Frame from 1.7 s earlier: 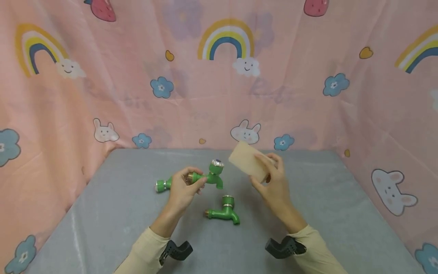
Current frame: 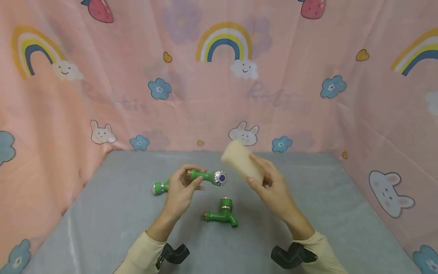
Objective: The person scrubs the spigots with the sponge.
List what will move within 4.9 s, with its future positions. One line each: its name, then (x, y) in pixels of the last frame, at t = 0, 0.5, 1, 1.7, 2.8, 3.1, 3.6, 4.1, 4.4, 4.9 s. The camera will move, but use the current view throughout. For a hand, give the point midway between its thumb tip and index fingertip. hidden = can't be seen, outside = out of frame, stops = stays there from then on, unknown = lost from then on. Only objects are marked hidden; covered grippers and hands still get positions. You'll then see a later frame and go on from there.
beige sponge: (242, 161) (245, 161) (238, 168) (238, 163) (229, 173) (248, 163) (252, 166) (242, 170) (228, 170) (222, 177)
green spigot: (209, 177) (210, 176) (207, 175) (203, 173) (197, 177) (209, 175) (212, 174) (210, 179) (212, 187) (216, 200)
left hand: (209, 173) (208, 170) (209, 170) (207, 169) (210, 174) (212, 178) (214, 179) (211, 173) (214, 173) (217, 176)
right hand: (253, 168) (255, 166) (248, 170) (249, 171) (245, 175) (254, 168) (258, 168) (253, 169) (245, 171) (240, 177)

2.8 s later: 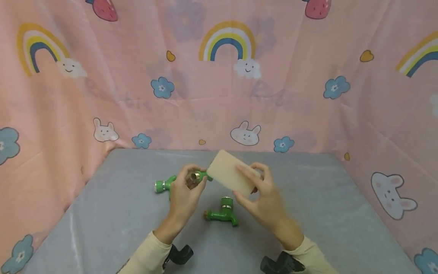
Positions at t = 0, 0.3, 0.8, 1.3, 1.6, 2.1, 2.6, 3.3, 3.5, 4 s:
beige sponge: (231, 173) (250, 163) (253, 166) (244, 170) (230, 170) (224, 177) (245, 163) (241, 169) stops
green spigot: (199, 177) (212, 174) (215, 174) (212, 179) (214, 186) (217, 200) (198, 182) (196, 189) (197, 191) (198, 199)
left hand: (211, 174) (214, 177) (216, 178) (213, 172) (216, 172) (219, 176) (197, 168) (197, 173) (198, 175) (200, 183)
right hand: (247, 175) (256, 168) (260, 168) (254, 169) (247, 171) (242, 177) (256, 168) (250, 174) stops

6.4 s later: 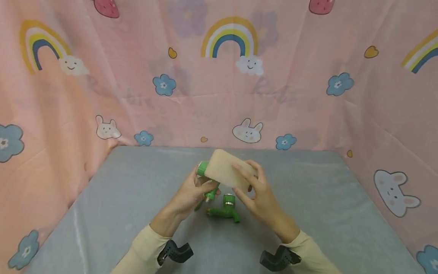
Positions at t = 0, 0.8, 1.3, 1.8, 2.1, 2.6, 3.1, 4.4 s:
beige sponge: (229, 170) (245, 156) (248, 158) (246, 160) (232, 167) (245, 158) (246, 162) (243, 159)
green spigot: (207, 175) (214, 171) (220, 175) (219, 175) (214, 180) (209, 172) (211, 171) (214, 174)
left hand: (221, 171) (222, 171) (226, 173) (227, 178) (223, 177) (216, 171) (212, 170) (212, 167)
right hand: (244, 173) (253, 166) (257, 164) (256, 165) (248, 172) (255, 166) stops

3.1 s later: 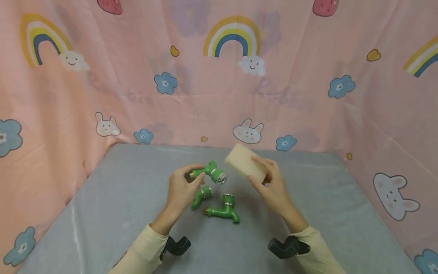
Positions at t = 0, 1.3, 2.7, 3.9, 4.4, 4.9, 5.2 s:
beige sponge: (246, 163) (244, 159) (242, 164) (257, 155) (250, 160) (247, 163) (241, 165)
green spigot: (211, 171) (215, 174) (216, 171) (221, 183) (221, 184) (218, 180) (215, 179)
left hand: (213, 170) (213, 167) (220, 171) (222, 177) (225, 183) (224, 182) (221, 180)
right hand: (254, 167) (254, 167) (252, 168) (264, 161) (260, 165) (256, 168) (255, 168)

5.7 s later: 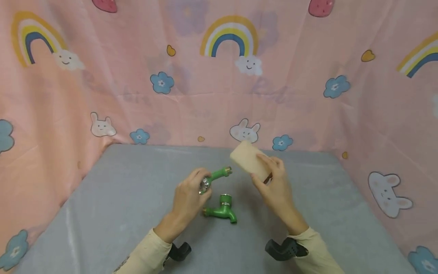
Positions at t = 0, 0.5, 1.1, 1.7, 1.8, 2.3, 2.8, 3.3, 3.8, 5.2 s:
beige sponge: (250, 161) (247, 164) (249, 164) (240, 160) (232, 165) (240, 160) (240, 159) (238, 164) (246, 158) (231, 170)
green spigot: (214, 177) (215, 175) (216, 176) (210, 182) (208, 183) (205, 181) (207, 181) (207, 173) (205, 174) (205, 177)
left hand: (217, 181) (217, 179) (216, 179) (215, 171) (214, 171) (211, 169) (210, 165) (211, 167) (213, 166) (215, 169)
right hand: (257, 165) (256, 165) (258, 166) (253, 165) (248, 169) (253, 167) (252, 167) (248, 169) (255, 165) (244, 173)

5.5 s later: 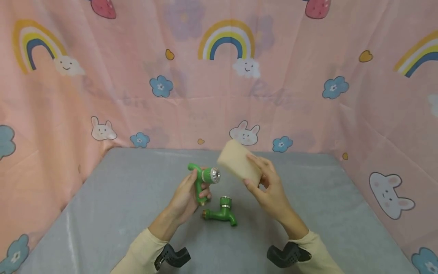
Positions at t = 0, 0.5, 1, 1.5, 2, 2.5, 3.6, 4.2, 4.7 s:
beige sponge: (240, 162) (247, 158) (236, 167) (234, 170) (235, 167) (237, 162) (247, 168) (249, 174) (250, 174)
green spigot: (203, 177) (209, 169) (218, 185) (221, 190) (211, 179) (209, 169) (176, 169) (175, 179) (176, 181)
left hand: (212, 170) (215, 169) (225, 181) (227, 185) (219, 181) (217, 175) (181, 174) (179, 185) (178, 186)
right hand: (249, 170) (256, 164) (249, 169) (248, 172) (249, 169) (250, 167) (258, 169) (260, 173) (261, 175)

